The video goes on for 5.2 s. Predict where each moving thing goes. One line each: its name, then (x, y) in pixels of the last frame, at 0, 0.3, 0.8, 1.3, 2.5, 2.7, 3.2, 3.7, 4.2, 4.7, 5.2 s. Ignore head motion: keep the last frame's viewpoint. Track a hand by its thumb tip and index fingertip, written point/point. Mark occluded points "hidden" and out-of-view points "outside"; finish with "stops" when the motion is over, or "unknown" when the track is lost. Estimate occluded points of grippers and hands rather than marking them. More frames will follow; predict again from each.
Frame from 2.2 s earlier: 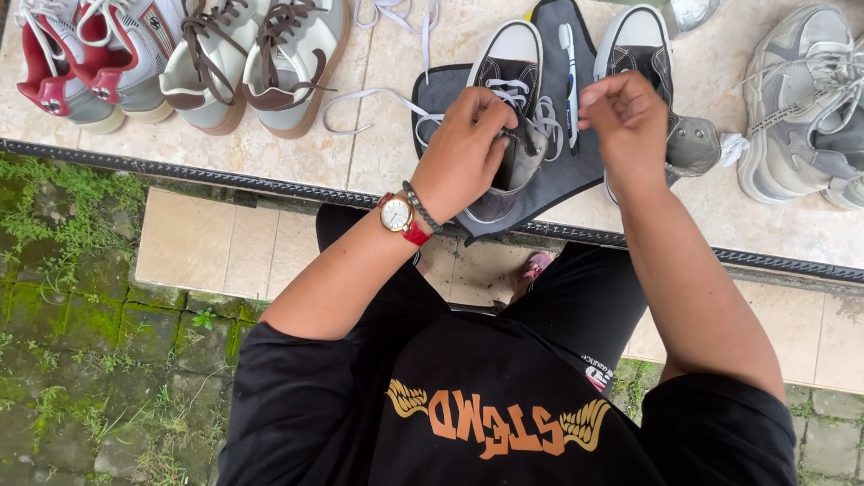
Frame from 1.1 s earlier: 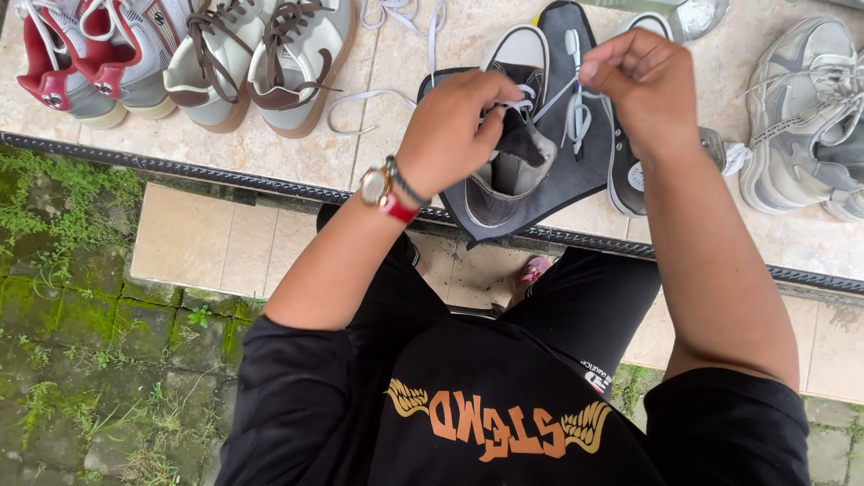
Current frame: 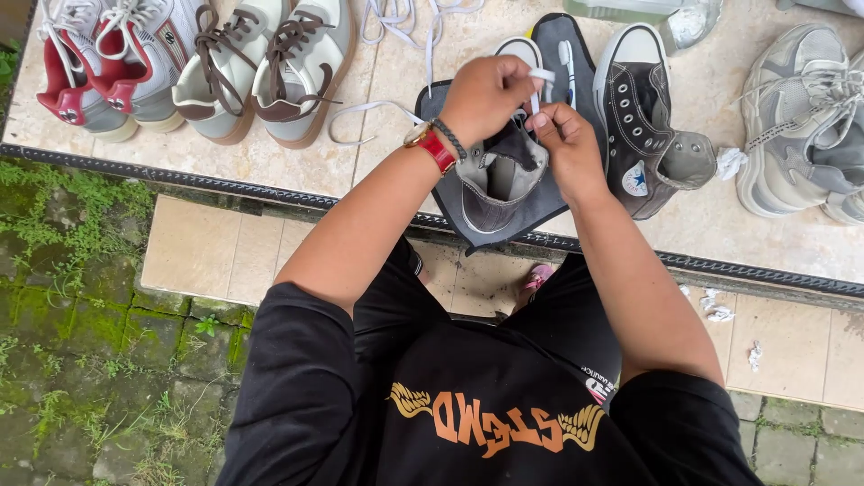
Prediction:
white shoelace: (529, 103) (509, 101) (520, 105) (510, 105) (510, 105) (524, 104) (519, 105) (503, 104) (499, 104) stops
left hand: (540, 79)/(530, 98) (469, 31)/(485, 42) (530, 41)/(544, 58) (431, 26)/(445, 20) (504, 73)/(502, 68) (535, 95)/(528, 89) (530, 128)/(522, 100) (501, 172)/(506, 158) (490, 136)/(476, 141) (467, 137)/(465, 149) (472, 138)/(458, 147)
right hand: (535, 114)/(531, 127) (542, 122)/(537, 131) (555, 78)/(548, 94) (609, 109)/(593, 128) (551, 106)/(549, 90) (527, 100)/(530, 69) (544, 98)/(548, 96) (525, 120)/(526, 122) (516, 117)/(516, 119) (522, 121)/(513, 122) (499, 134)/(501, 135)

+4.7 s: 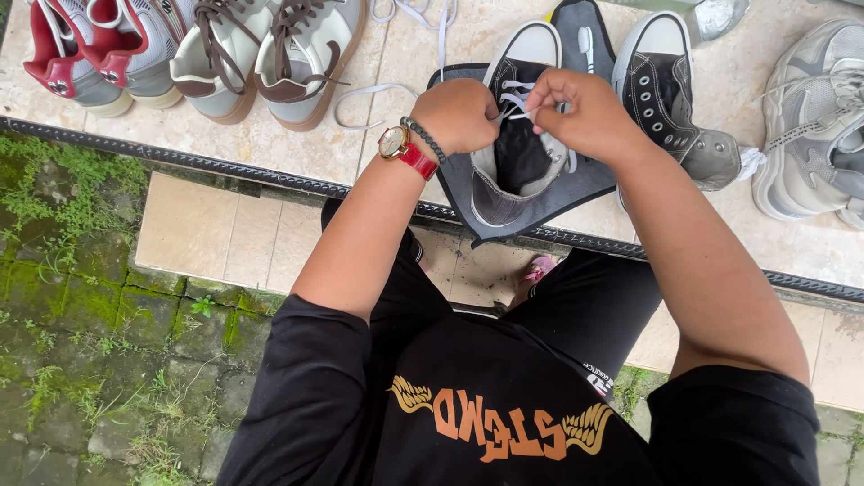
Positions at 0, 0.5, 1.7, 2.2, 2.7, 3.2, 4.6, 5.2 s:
left hand: (480, 128)/(477, 141) (485, 128)/(469, 137) (491, 124)/(501, 130) (490, 131)/(491, 129) (485, 110)/(494, 107) (476, 43)/(479, 46) (462, 130)/(480, 122) (464, 130)/(477, 99)
right hand: (539, 114)/(529, 114) (512, 126)/(515, 126) (502, 140)/(509, 132) (501, 139)/(509, 129) (507, 136)/(508, 117) (506, 145)/(509, 118) (520, 136)/(520, 128) (529, 123)/(530, 121)

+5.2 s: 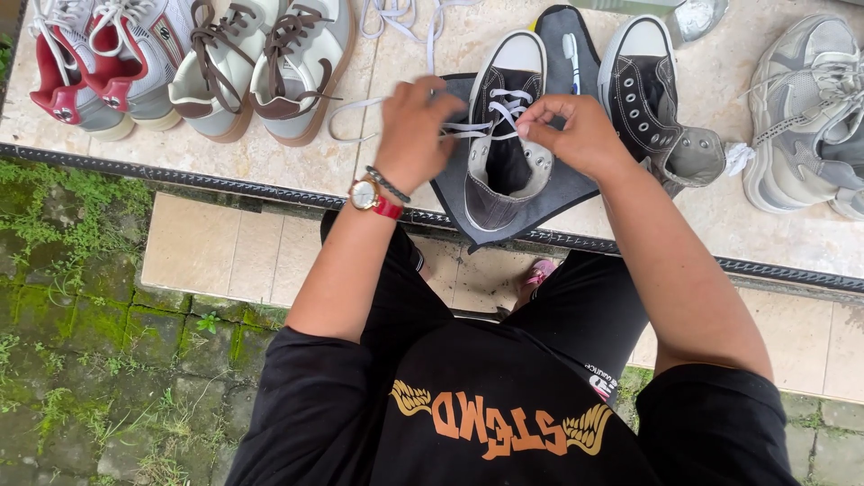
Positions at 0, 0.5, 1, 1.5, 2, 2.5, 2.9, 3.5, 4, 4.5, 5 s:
left hand: (455, 139)/(467, 109) (454, 135)/(455, 138) (405, 141)/(409, 137) (460, 138)/(460, 140) (451, 146)/(455, 148) (459, 147)/(466, 117) (481, 127)/(483, 125) (492, 130)/(485, 126) (482, 99)/(483, 101) (522, 106)/(521, 119) (494, 108)/(495, 117)
right hand: (518, 130)/(519, 127) (537, 138)/(540, 105) (537, 135)/(531, 123) (529, 142)/(519, 135) (537, 143)/(532, 145) (540, 140)/(542, 128) (536, 142)/(536, 135) (538, 143)/(537, 139) (536, 146)/(536, 138) (545, 119)/(526, 110) (551, 78)/(549, 80)

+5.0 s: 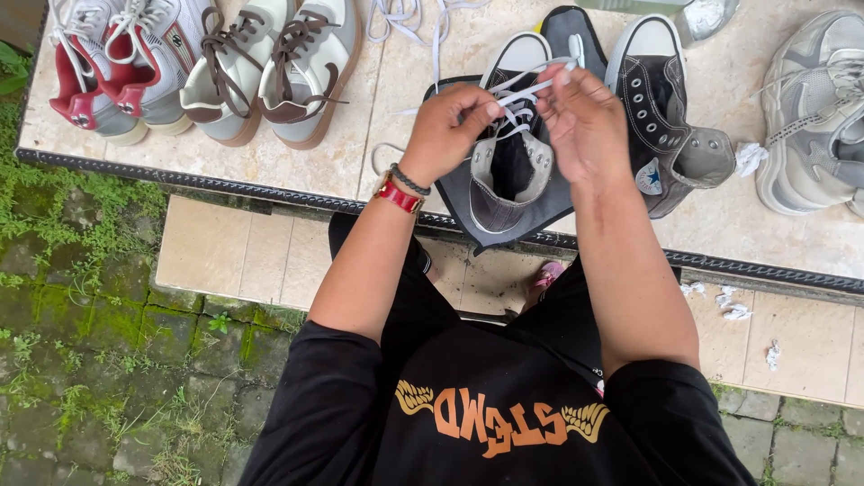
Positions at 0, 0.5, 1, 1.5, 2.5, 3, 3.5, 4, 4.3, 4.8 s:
left hand: (500, 107)/(501, 116) (439, 88)/(437, 66) (505, 103)/(508, 103) (438, 101)/(442, 88) (515, 135)/(516, 151) (515, 141)/(505, 148) (516, 137)/(512, 149) (519, 138)/(515, 148) (520, 142)/(512, 138) (505, 125)/(517, 125)
right hand: (557, 76)/(555, 78) (606, 51)/(610, 58) (581, 72)/(585, 74) (600, 64)/(609, 62) (541, 139)/(547, 121) (539, 138)/(549, 121) (543, 156)/(532, 130) (533, 159)/(532, 144) (562, 129)/(561, 135) (561, 124)/(561, 115)

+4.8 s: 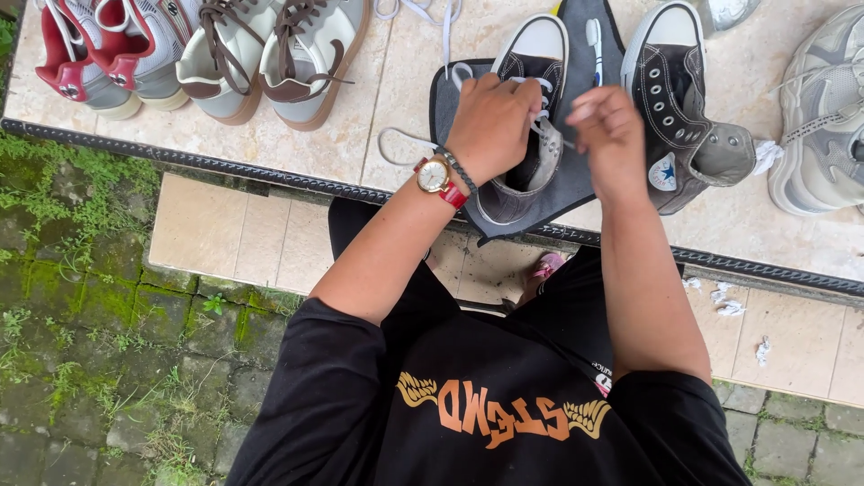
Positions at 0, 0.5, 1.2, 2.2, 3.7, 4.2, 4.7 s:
left hand: (518, 113)/(531, 115) (502, 21)/(487, 16) (523, 179)/(510, 157) (530, 155)/(531, 152) (528, 179)/(510, 121) (533, 124)/(526, 120) (528, 165)/(526, 109)
right hand: (576, 115)/(578, 105) (554, 143)/(548, 142) (556, 146)/(556, 146) (560, 147)/(557, 146) (554, 145)/(555, 146) (572, 126)/(571, 118) (537, 119)/(532, 106)

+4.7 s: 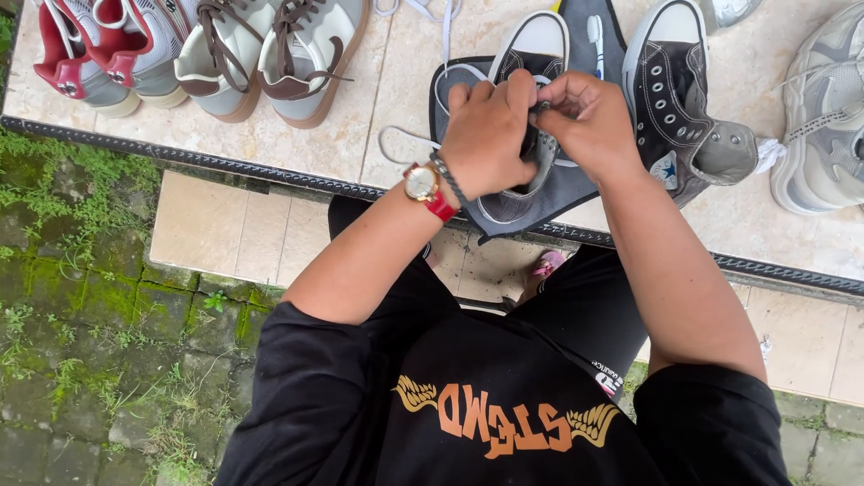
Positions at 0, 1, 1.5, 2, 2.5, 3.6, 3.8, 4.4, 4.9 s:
left hand: (527, 163)/(525, 107) (522, 131)/(530, 130) (537, 95)/(531, 109) (551, 128)/(552, 136) (515, 151)/(535, 117) (529, 142)/(542, 145) (527, 139)/(541, 145) (536, 150)/(548, 166) (569, 174)/(561, 160)
right hand: (536, 117)/(531, 104) (547, 164)/(576, 109) (575, 113)/(594, 84) (580, 111)/(591, 92) (574, 154)/(543, 126) (575, 129)/(597, 103) (586, 122)/(592, 107) (566, 121)/(559, 120) (634, 95)/(633, 101)

